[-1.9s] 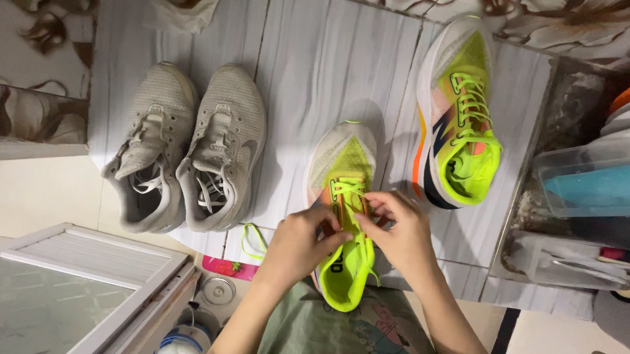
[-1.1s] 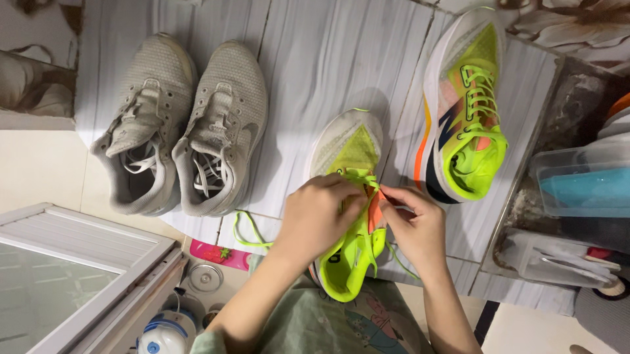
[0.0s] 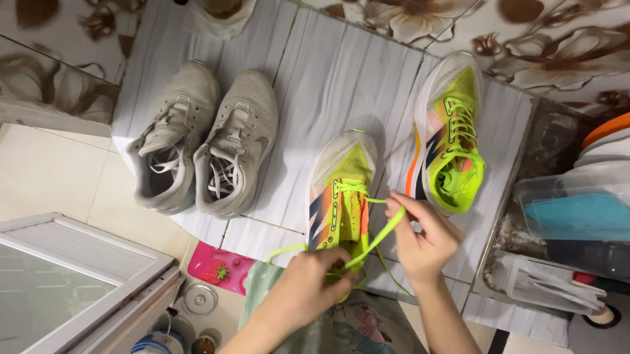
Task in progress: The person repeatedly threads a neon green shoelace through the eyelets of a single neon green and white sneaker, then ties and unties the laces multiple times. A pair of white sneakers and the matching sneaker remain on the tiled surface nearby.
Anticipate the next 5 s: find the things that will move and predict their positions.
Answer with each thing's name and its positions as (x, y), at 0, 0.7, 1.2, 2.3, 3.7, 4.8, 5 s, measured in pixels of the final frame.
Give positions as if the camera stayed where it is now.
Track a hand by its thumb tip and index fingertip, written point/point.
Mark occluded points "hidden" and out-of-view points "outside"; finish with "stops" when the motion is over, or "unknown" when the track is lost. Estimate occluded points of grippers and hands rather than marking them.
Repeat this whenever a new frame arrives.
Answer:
neon green and white sneaker: (341, 208) (341, 208) (341, 208) (338, 213) (340, 210) (324, 222) (324, 222)
neon green shoelace: (379, 236) (423, 247) (364, 277) (341, 198) (350, 205) (271, 203) (274, 208)
left hand: (352, 280)/(348, 270) outside/(424, 347) (280, 286)/(265, 233) (327, 216)/(327, 198) (329, 221)/(325, 224) (224, 212)/(226, 197) (221, 217)/(222, 202)
right hand: (394, 201)/(399, 190) (411, 205)/(409, 184) (374, 237)/(368, 210) (352, 207)/(361, 190) (368, 196)/(370, 190) (285, 227)/(307, 211) (238, 235)/(250, 200)

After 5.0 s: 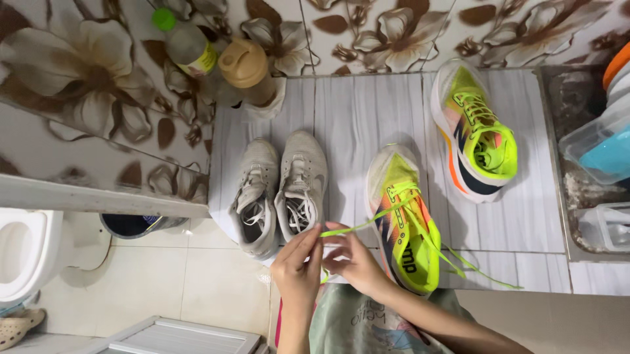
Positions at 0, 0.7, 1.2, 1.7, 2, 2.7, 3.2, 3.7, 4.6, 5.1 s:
neon green shoelace: (354, 227) (346, 219) (357, 212) (329, 204) (341, 198) (351, 199) (357, 197) (359, 200) (362, 198) (401, 208)
left hand: (318, 240)/(317, 225) (291, 220)/(295, 205) (293, 214)/(294, 204) (358, 235)/(366, 237) (375, 251)/(382, 253) (389, 220)/(386, 213) (389, 216)/(390, 211) (389, 216)/(388, 211) (405, 218)/(392, 226) (397, 218)/(389, 220)
right hand: (329, 265)/(330, 232) (429, 241)/(423, 239) (454, 212)/(452, 200) (371, 278)/(360, 269) (366, 280)/(357, 277) (401, 227)/(404, 218) (400, 225)/(406, 213) (402, 221)/(402, 213) (411, 221)/(410, 216) (473, 224)/(473, 219)

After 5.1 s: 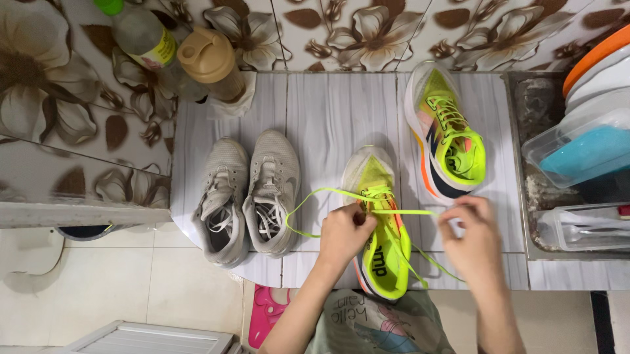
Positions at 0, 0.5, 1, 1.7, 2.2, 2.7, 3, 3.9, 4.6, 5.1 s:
neon green and white sneaker: (378, 223) (378, 223) (378, 222) (375, 223) (374, 222) (374, 223) (375, 222) (374, 223) (382, 218) (382, 209)
neon green shoelace: (374, 206) (353, 202) (380, 211) (364, 201) (382, 214) (368, 202) (372, 202) (373, 205) (392, 227) (384, 206)
left hand: (370, 217)/(362, 219) (387, 239)/(367, 237) (375, 241)/(366, 228) (370, 241)/(364, 228) (361, 239)/(358, 227) (367, 237)/(363, 223) (367, 238)/(362, 226) (366, 238)/(363, 227) (377, 234)/(367, 235) (378, 217)/(369, 211)
right hand: (444, 222)/(444, 217) (380, 219)/(377, 208) (424, 223)/(424, 216) (377, 220)/(374, 208) (421, 222)/(422, 221) (371, 221)/(372, 212) (383, 227)/(385, 225) (378, 227)/(381, 227) (410, 248)/(408, 237) (397, 218)/(402, 206)

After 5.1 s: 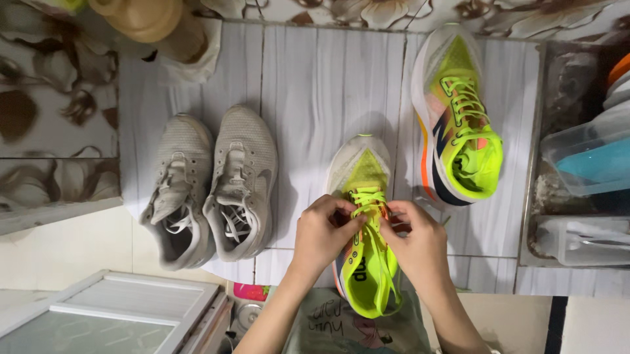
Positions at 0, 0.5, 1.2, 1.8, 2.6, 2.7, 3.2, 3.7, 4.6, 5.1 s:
neon green shoelace: (369, 205) (369, 206) (358, 199) (356, 208) (359, 212) (359, 212) (358, 205) (356, 207) (367, 245) (374, 249)
left hand: (360, 218)/(351, 209) (361, 221)/(351, 217) (350, 235)/(339, 222) (341, 237)/(339, 222) (351, 230)/(340, 219) (354, 227)/(343, 218) (351, 231)/(340, 215) (362, 254)/(344, 236) (357, 250)/(351, 240) (354, 248)/(349, 239)
right hand: (382, 220)/(391, 205) (387, 217)/(389, 202) (358, 225)/(355, 215) (348, 231)/(348, 220) (370, 221)/(376, 211) (369, 219)/(369, 208) (370, 232)/(359, 216) (356, 227)/(354, 216) (366, 225)/(356, 221) (368, 222)/(365, 213)

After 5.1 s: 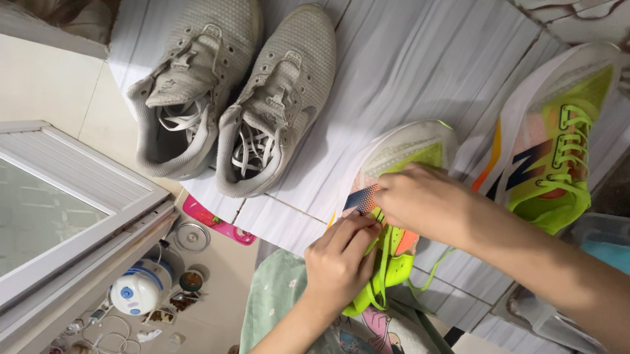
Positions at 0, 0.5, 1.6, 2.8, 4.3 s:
neon green shoelace: (384, 246) (384, 218) (410, 201) (406, 194) (407, 193)
left hand: (373, 239)/(375, 230) (378, 223)/(374, 203) (387, 207)/(378, 197) (372, 205)/(370, 194) (385, 201)/(360, 192)
right hand: (390, 215)/(391, 204) (383, 204)/(372, 188) (382, 222)/(402, 220) (375, 212)/(399, 203) (383, 216)/(413, 197)

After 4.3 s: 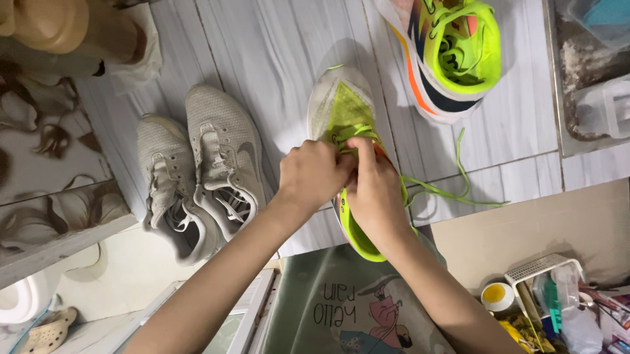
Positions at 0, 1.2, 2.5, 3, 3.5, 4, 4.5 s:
neon green and white sneaker: (356, 159) (354, 161) (344, 163) (346, 164) (349, 160) (346, 158) (367, 168)
neon green shoelace: (356, 140) (358, 145) (363, 161) (407, 167) (446, 143) (447, 152) (456, 171)
left hand: (349, 159)/(332, 167) (341, 179)/(337, 156) (355, 218)/(339, 172) (356, 216)/(346, 171) (359, 213)/(348, 174) (368, 191)/(362, 178) (524, 194)/(532, 171)
right hand: (351, 173)/(351, 142) (372, 208)/(367, 174) (402, 227)/(405, 218) (500, 189)/(493, 201) (554, 150)/(541, 167) (535, 149)/(520, 157) (531, 196)/(507, 198)

